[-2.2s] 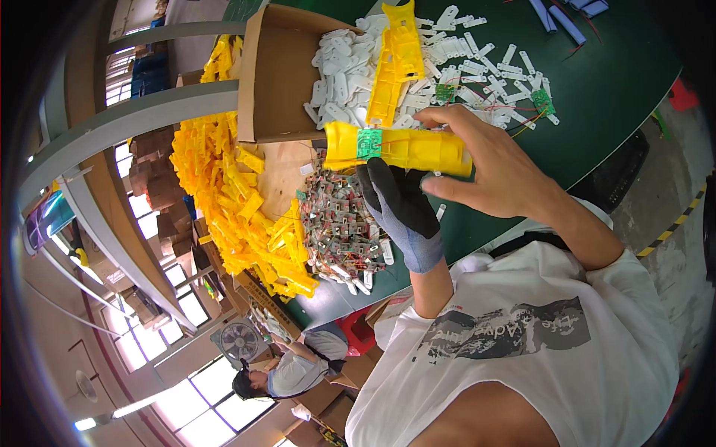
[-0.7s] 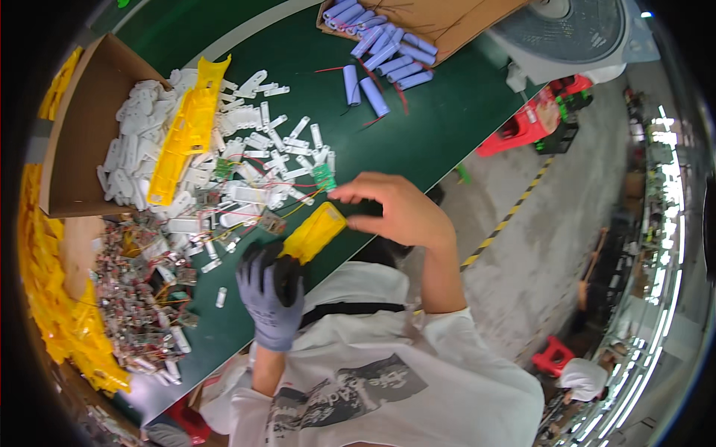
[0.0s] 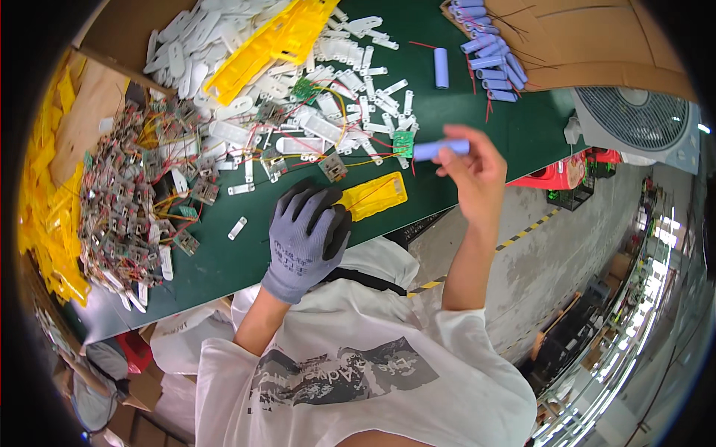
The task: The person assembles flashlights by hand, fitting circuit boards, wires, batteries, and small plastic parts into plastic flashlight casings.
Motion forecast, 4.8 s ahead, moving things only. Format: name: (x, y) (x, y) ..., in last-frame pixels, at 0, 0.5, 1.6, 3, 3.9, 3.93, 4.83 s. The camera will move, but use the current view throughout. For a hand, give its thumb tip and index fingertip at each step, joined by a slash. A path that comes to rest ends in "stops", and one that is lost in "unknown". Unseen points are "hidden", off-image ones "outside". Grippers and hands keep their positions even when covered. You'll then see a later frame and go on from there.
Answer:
yellow flashlight casing: (349, 203) (350, 204) (355, 202) (228, 266) (260, 248) stops
purple battery with wires: (441, 149) (362, 207) (363, 201) (204, 277) (246, 252) (245, 252) (225, 259)
small white plastic strip: (237, 228) (237, 228) (237, 228) (240, 228) (284, 216) (282, 216) (281, 223)
left hand: (336, 222)/(340, 209) (341, 225)/(344, 206) (347, 223)/(350, 195) (228, 282)/(214, 271) (254, 264)/(246, 250) (255, 263)/(246, 248) (263, 262)/(249, 244)
right hand: (438, 155)/(446, 125) (371, 212)/(377, 193) (399, 200)/(401, 184) (271, 232)/(268, 225) (306, 226)/(285, 198) (304, 226)/(284, 199) (307, 217)/(303, 210)

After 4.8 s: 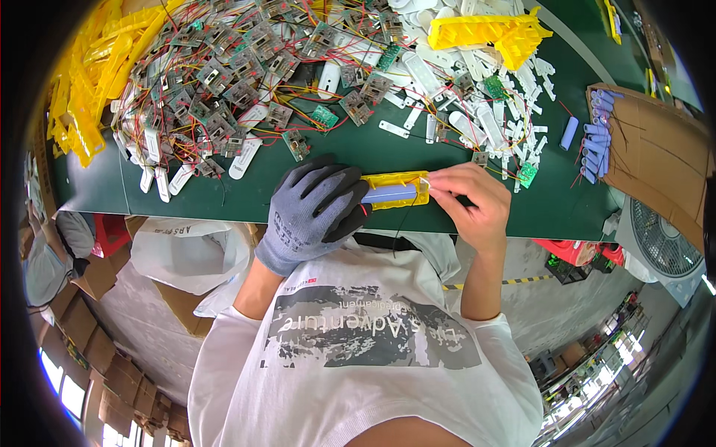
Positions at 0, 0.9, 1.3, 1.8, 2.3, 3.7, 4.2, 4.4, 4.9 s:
yellow flashlight casing: (369, 190) (371, 182) (444, 143) hidden hidden hidden hidden hidden hidden
purple battery with wires: (388, 193) (390, 186) (439, 142) hidden hidden hidden hidden hidden hidden
yellow flashlight casing: (472, 31) (472, 31) (472, 31) (472, 31) (472, 31) (402, 204) (402, 168) (409, 180) (422, 166)
white LED light panel: (490, 125) hidden hidden hidden hidden hidden (505, 175) (505, 188) (512, 182)
left hand: (355, 206)/(363, 184) (356, 214)/(379, 165) (428, 168)/(467, 107) unknown
right hand: (430, 188)/(436, 182) (419, 198)/(428, 193) (463, 192)/(481, 183) (461, 186)/(458, 176) (484, 198)/(504, 171) (554, 196)/(563, 194) (506, 181)/(524, 167) (508, 199)/(524, 185) (508, 192)/(522, 180)

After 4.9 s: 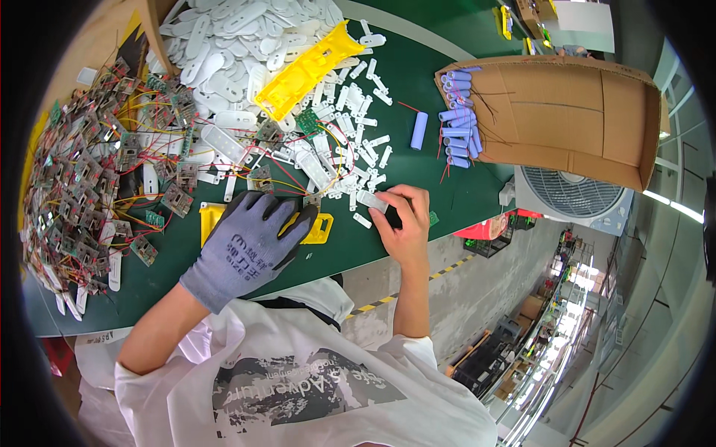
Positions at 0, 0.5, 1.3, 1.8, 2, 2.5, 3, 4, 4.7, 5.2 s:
yellow flashlight casing: (266, 225) (269, 221) (276, 232) (293, 250) (290, 249) (286, 253) (282, 246) (273, 228) (267, 226) (266, 250)
green circuit board with wires: (432, 218) hidden hidden hidden hidden hidden (320, 305) (431, 227) (418, 242) (410, 238)
white LED light panel: (373, 201) (344, 236) hidden hidden hidden hidden hidden hidden hidden hidden
left hand: (289, 250)/(304, 212) (295, 247)/(313, 208) (298, 262)/(321, 240) (296, 271)/(330, 257) (294, 265)/(322, 249) (295, 273)/(314, 256) (299, 272)/(318, 239) (293, 258)/(314, 226) (290, 249)/(312, 215) (282, 279)/(309, 259)
right hand: (372, 212)/(381, 197) (344, 248)/(347, 235) (323, 274)/(327, 218) (335, 298)/(323, 248) (326, 300)/(316, 241) (321, 296)/(309, 246) (323, 311)/(324, 289) (440, 233)/(440, 226) (426, 227)/(426, 228) (368, 242)/(382, 259)

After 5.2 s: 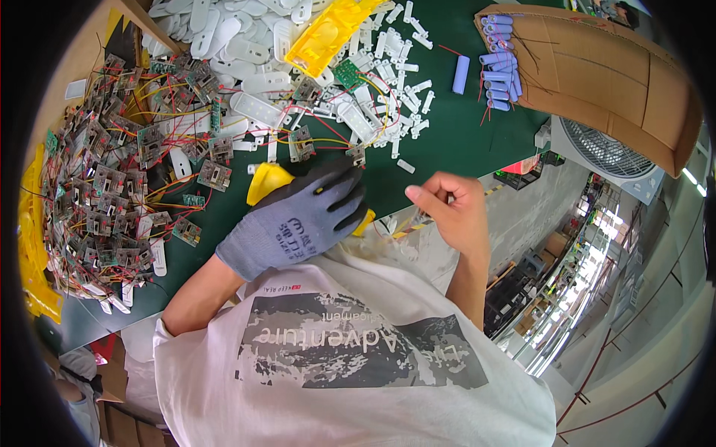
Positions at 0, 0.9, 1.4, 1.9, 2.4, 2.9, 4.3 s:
yellow flashlight casing: (311, 201) (300, 189) (308, 185) (334, 198) (328, 182) hidden (305, 180)
green circuit board with wires: (434, 177) (361, 161) (360, 148) hidden hidden hidden hidden
small white plastic piece: hidden (425, 192) (425, 192) (425, 192) hidden hidden (465, 180)
left hand: (329, 227)/(355, 206) (287, 186)/(271, 154) (346, 113)/(361, 84) (377, 140)/(397, 118) (377, 91)/(398, 76) (384, 39)/(397, 36) (338, 196)/(355, 187)
right hand: (414, 187)/(427, 203) (371, 182)/(359, 158) (361, 164)/(350, 143) (361, 179)/(353, 162) (406, 159)/(399, 158) (348, 137)/(340, 143) (465, 184)/(459, 186)

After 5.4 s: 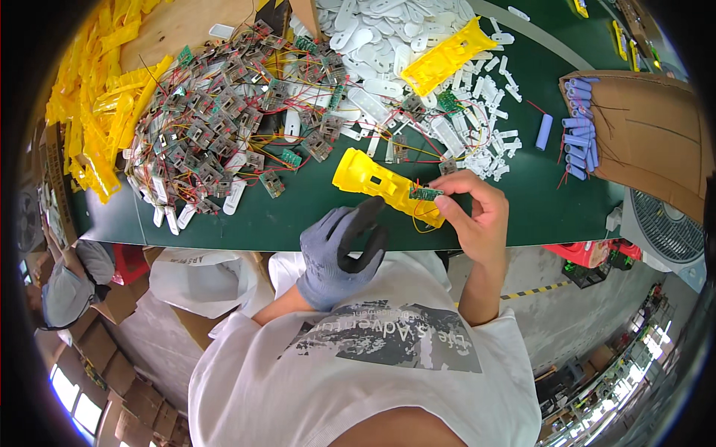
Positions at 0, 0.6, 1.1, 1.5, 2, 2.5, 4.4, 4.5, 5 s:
yellow flashlight casing: (388, 187) (392, 201) (418, 186) (421, 185) (425, 183) (420, 184) (418, 188) (415, 187) (407, 188)
green circuit board with wires: (425, 193) (407, 192) (425, 186) (429, 182) (434, 182) (432, 182) (422, 178) (418, 177) (410, 180)
left hand: (380, 237)/(377, 201) (379, 209)/(370, 166) (399, 170)/(412, 153) (403, 172)/(415, 156) (406, 176)/(415, 156) (402, 179)/(411, 160) (401, 180)/(403, 160) (397, 180)/(398, 160) (385, 181)/(387, 166)
right hand: (435, 200)/(438, 193) (412, 201)/(408, 190) (436, 196)/(437, 186) (439, 192)/(441, 181) (442, 193)/(446, 183) (444, 192)/(446, 185) (442, 184)/(436, 188) (438, 184)/(433, 188) (433, 187)/(431, 191)

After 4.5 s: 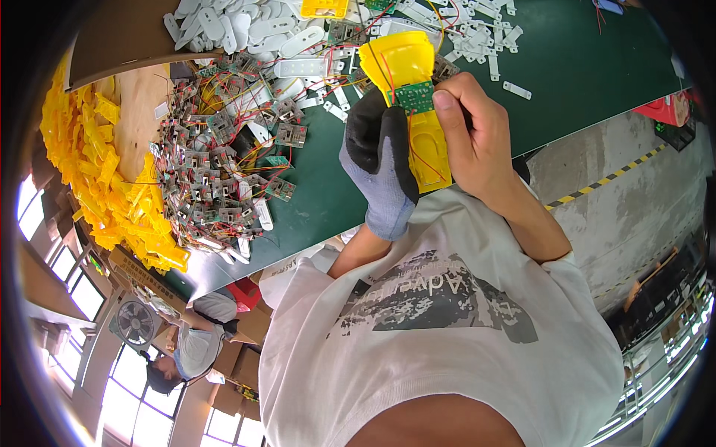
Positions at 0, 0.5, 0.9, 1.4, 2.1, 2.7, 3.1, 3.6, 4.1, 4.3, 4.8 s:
yellow flashlight casing: (416, 112) (408, 117) (411, 106) (403, 99) (389, 96) (416, 137) (421, 135) (433, 135) (444, 134) (451, 138) (456, 143)
green circuit board with wires: (413, 98) (406, 106) (407, 93) (395, 84) (363, 94) hidden hidden hidden hidden hidden hidden
left hand: (393, 114)/(384, 92) (383, 122)/(376, 105) (377, 106)/(383, 90) (378, 96)/(384, 75) (356, 147)/(307, 131) (399, 159)/(408, 140) (388, 149)/(397, 139) (404, 133)/(406, 126) (420, 150)/(425, 128) (429, 154)/(433, 138) (434, 159)/(436, 148)
right hand: (435, 95)/(438, 102) (432, 103)/(436, 107) (441, 96)/(437, 100) (428, 87)/(424, 98) (431, 138)/(428, 81) (444, 161)/(429, 120) (454, 152)/(449, 112) (464, 145)/(465, 124) (484, 122)/(484, 112) (518, 91)/(519, 81) (528, 42)/(532, 39)

